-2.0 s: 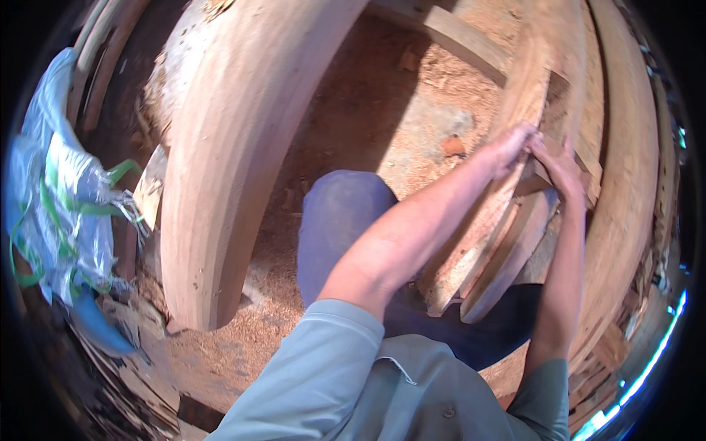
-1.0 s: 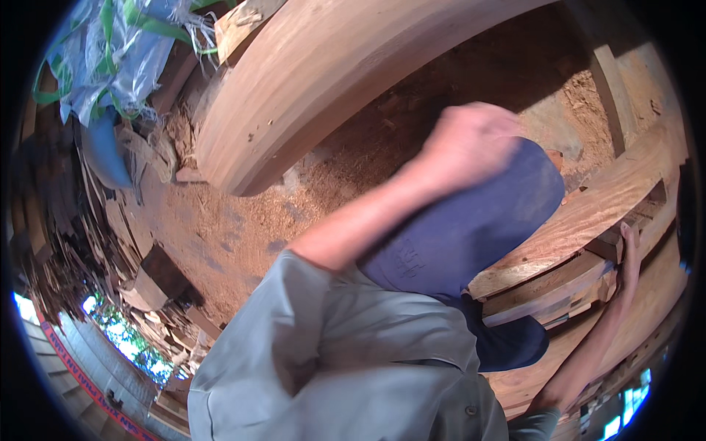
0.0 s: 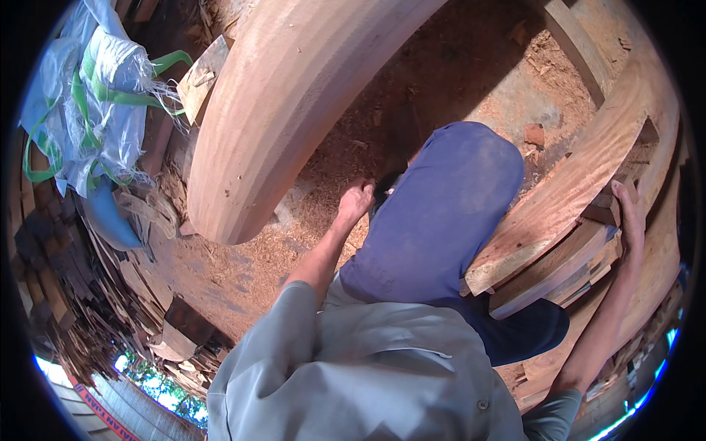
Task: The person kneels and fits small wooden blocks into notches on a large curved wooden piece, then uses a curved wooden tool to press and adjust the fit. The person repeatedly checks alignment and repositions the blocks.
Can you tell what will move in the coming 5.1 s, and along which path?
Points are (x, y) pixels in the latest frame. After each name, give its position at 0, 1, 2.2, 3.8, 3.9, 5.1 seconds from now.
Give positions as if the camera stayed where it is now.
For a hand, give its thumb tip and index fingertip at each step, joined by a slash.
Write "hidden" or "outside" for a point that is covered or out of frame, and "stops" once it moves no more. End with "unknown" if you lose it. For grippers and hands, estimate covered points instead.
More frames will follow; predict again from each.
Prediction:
short rectangular wooden block: (601, 212) (601, 212) (605, 158) (578, 204) (579, 203) (590, 193)
left hand: (372, 182)/(369, 184) (587, 156)/(585, 117) (592, 147)/(574, 118) (586, 128)/(570, 106) (583, 123)/(568, 105) (535, 82)/(516, 82)
right hand: (619, 183)/(638, 181) (593, 177)/(631, 170) (594, 225)/(576, 209) (567, 187)/(556, 177) (565, 187)/(554, 181) (592, 200)/(582, 183)

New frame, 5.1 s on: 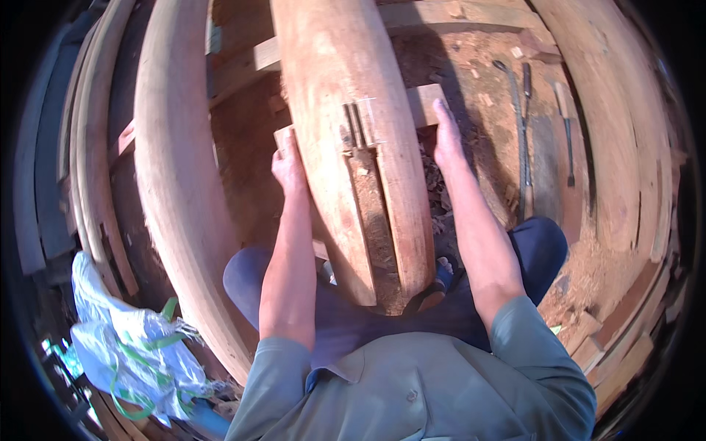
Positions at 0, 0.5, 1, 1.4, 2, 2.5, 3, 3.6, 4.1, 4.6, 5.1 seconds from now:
short rectangular wooden block: (422, 106) (419, 105) (419, 108) (407, 108) (422, 109) stops
left hand: (291, 129)/(297, 138) (274, 132)/(276, 134) (277, 124)/(284, 132) (265, 132)/(275, 131) (263, 130)/(272, 133) (335, 144)/(303, 117) (325, 138)/(290, 118) (330, 137)/(299, 116) (319, 131)/(288, 114) (404, 242)/(410, 199) (388, 225)/(394, 188)
right hand: (441, 100)/(429, 101) (424, 107)/(419, 100) (424, 109)/(426, 105) (415, 111)/(418, 104) (537, 104)/(534, 104) (504, 201)/(510, 190) (509, 247)/(510, 244) (468, 232)/(471, 228) (467, 285)/(467, 282) (538, 312)/(565, 286) (511, 374)/(525, 346)

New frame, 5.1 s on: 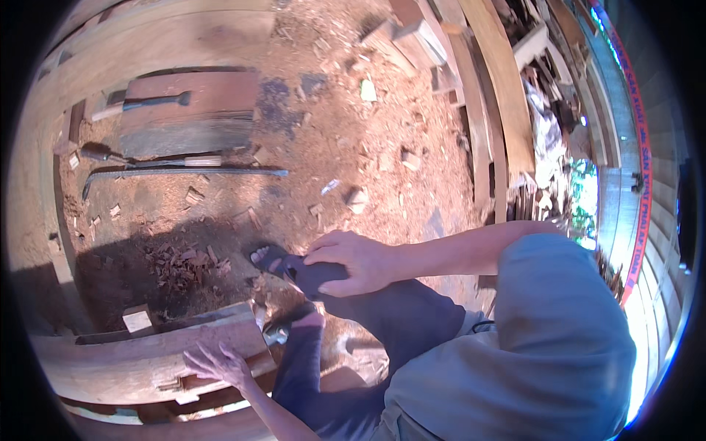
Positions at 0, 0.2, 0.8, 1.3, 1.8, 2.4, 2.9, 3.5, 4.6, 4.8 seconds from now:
left hand: (220, 344)/(195, 342) (222, 357)/(191, 355) (399, 385)/(377, 378) (425, 240)/(377, 240) (367, 86)/(327, 89) (324, 121)/(297, 124) (459, 117)/(443, 111) (482, 111)/(473, 106) (449, 119)/(441, 118) (449, 129)/(446, 130)
right hand: (331, 292)/(311, 260) (354, 311)/(339, 289) (452, 289)/(443, 266) (463, 251)/(449, 236) (464, 170)/(457, 168) (488, 173)/(480, 177) (478, 174)/(472, 178) (448, 139)/(445, 142) (493, 172)/(486, 180) (499, 176)/(492, 182)

